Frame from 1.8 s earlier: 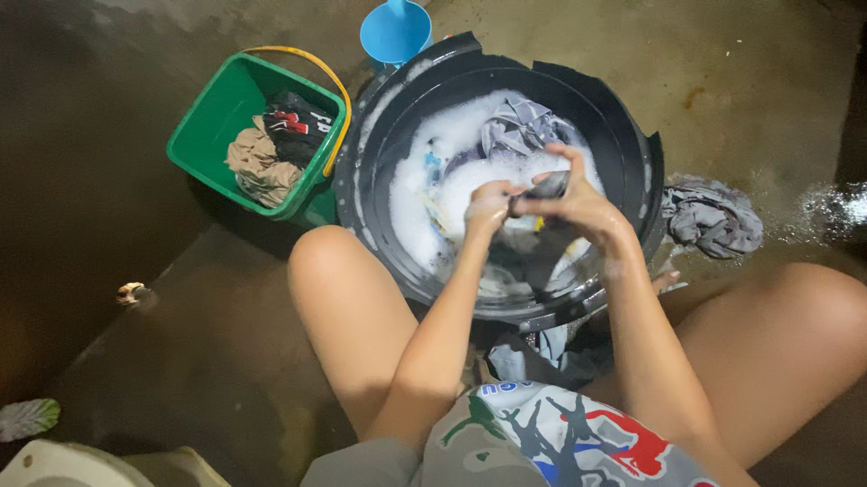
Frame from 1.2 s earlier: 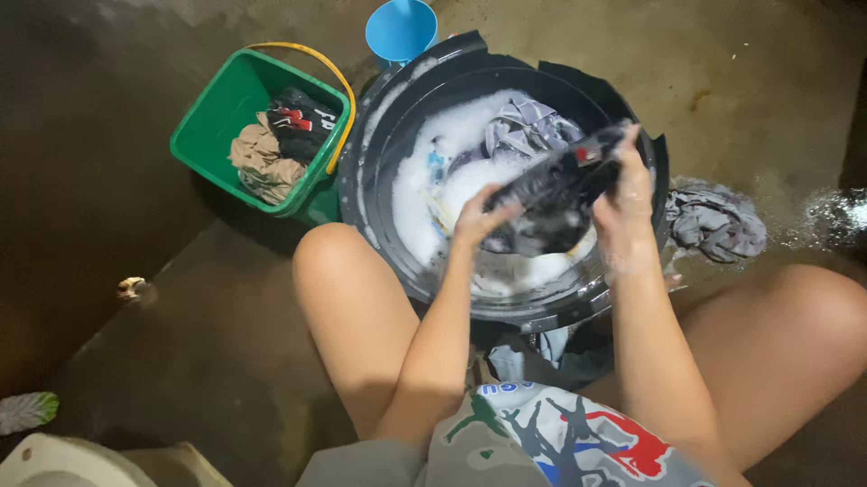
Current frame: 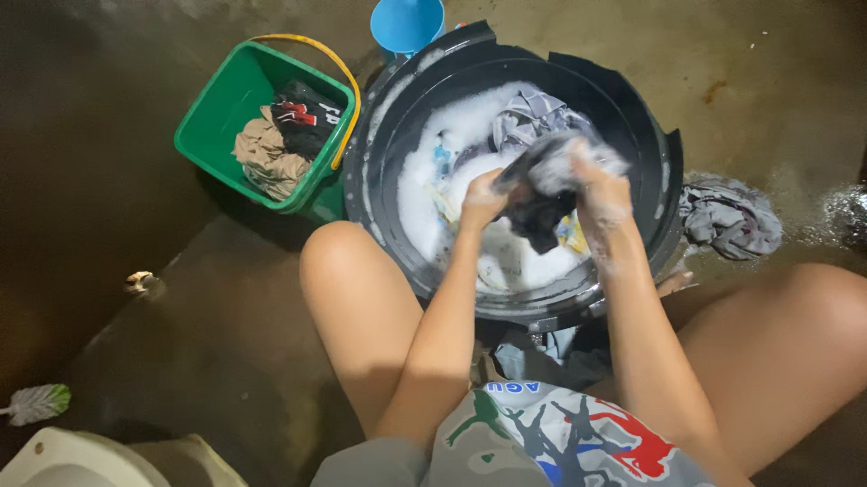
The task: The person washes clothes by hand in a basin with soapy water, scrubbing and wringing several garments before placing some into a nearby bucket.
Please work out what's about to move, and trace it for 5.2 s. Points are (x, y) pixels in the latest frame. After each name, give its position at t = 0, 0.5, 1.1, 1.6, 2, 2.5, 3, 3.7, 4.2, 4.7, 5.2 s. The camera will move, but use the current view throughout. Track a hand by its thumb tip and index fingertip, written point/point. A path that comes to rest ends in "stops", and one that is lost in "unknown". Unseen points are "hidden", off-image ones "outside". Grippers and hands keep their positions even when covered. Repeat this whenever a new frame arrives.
small black garment: (545, 187) (541, 205) (561, 179) (548, 199) (522, 244) (523, 230) (538, 201) (503, 180) (547, 175) (532, 189) (511, 252)
left hand: (523, 187)/(513, 179) (582, 164)/(567, 158) (505, 276)/(496, 251) (506, 130)/(505, 106) (482, 243)/(476, 236) (524, 184)/(524, 185) (562, 158)/(571, 173) (510, 171)/(514, 171) (568, 155)/(570, 153) (501, 179)/(494, 171) (489, 269)/(480, 270)
right hand: (574, 149)/(570, 145) (555, 165)/(545, 167) (570, 159)/(568, 153) (552, 177)/(562, 185) (541, 277)/(547, 277) (526, 204)/(534, 213) (565, 164)/(568, 150) (498, 158)/(500, 160) (559, 163)/(541, 164) (538, 154)/(541, 159) (540, 291)/(528, 280)

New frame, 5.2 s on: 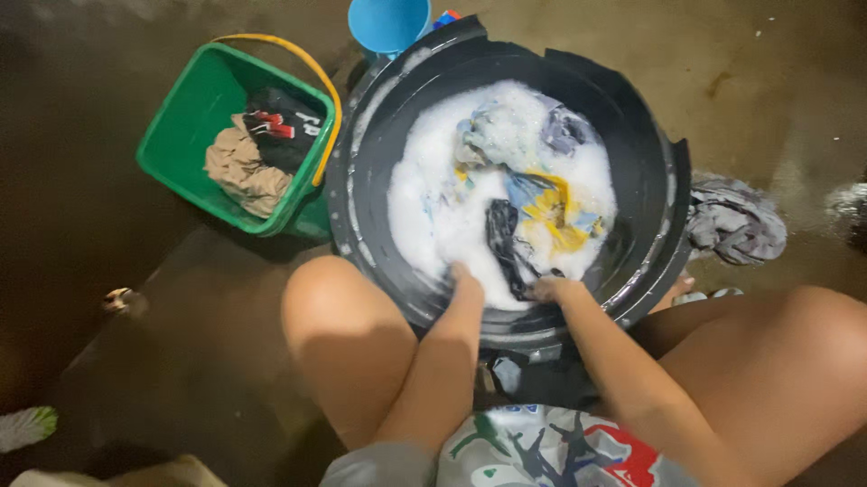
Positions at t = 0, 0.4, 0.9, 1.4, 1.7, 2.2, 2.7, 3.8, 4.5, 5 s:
small black garment: (509, 250) (519, 222) (546, 203) (532, 209) (547, 182) (530, 220) (514, 202) (523, 210) (521, 201) (562, 195)
left hand: (487, 268)/(478, 269) (531, 200)/(534, 185) (601, 160)/(601, 161) (504, 159)/(519, 162) (495, 190)/(498, 185) (575, 192)/(582, 185) (460, 186)/(458, 187) (476, 184)/(489, 179) (482, 180)/(489, 183) (588, 180)/(569, 169)
right hand: (539, 291)/(527, 279) (535, 189)/(530, 196) (593, 154)/(564, 159) (545, 168)/(535, 164) (626, 133)/(612, 127) (568, 172)/(548, 172) (554, 204)/(556, 196) (565, 166)/(547, 180) (509, 181)/(519, 175) (580, 168)/(564, 175)

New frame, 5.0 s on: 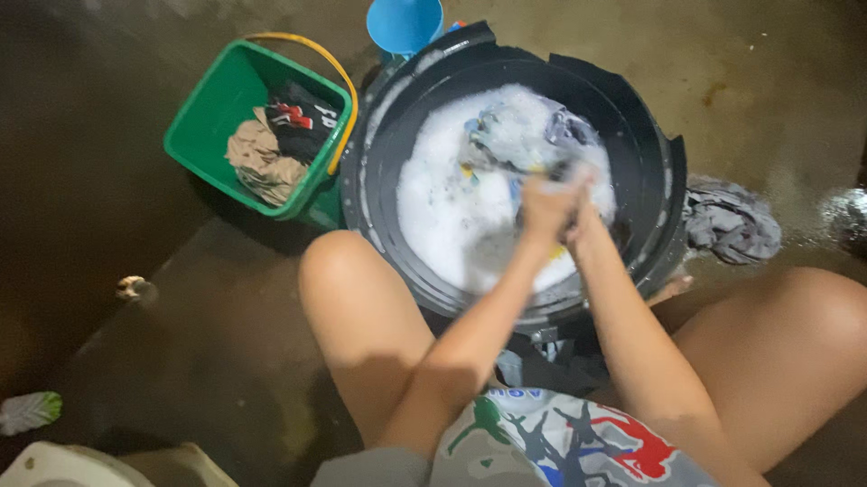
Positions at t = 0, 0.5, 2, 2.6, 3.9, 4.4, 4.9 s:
small black garment: (558, 192) (523, 190) (512, 235) (530, 182) (556, 196) (526, 194) (503, 207)
left hand: (582, 177)/(564, 168) (486, 186)/(471, 180) (505, 253)/(509, 264) (495, 155)/(492, 147) (554, 165)/(554, 160) (484, 122)/(482, 135) (486, 234)/(478, 243)
right hand: (575, 168)/(560, 175) (561, 171)/(561, 167) (516, 290)/(526, 282) (594, 129)/(575, 141) (584, 146)/(561, 154) (564, 145)/(549, 156) (519, 253)/(505, 228)

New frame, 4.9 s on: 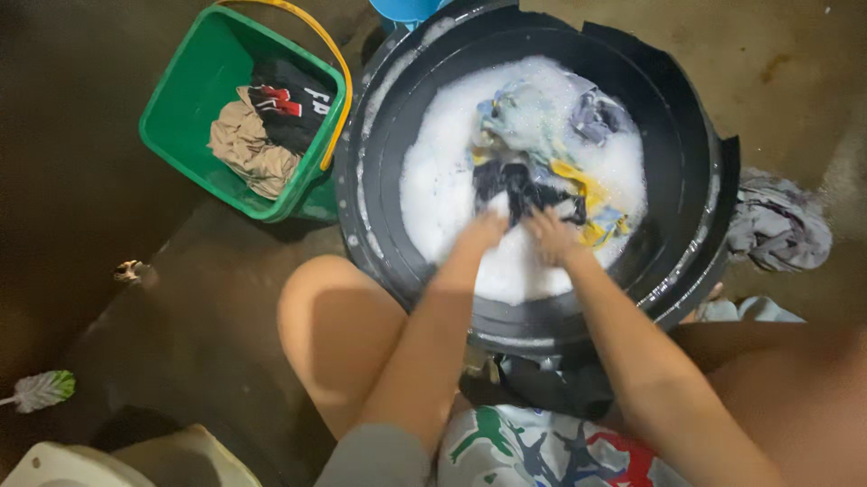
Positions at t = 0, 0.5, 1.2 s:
small black garment: (523, 193) (546, 237) (525, 210)
left hand: (503, 224)/(494, 232) (575, 241)/(570, 238) (506, 152)/(540, 149)
right hand: (539, 244)/(525, 216) (548, 275)/(534, 244) (490, 254)/(509, 214)

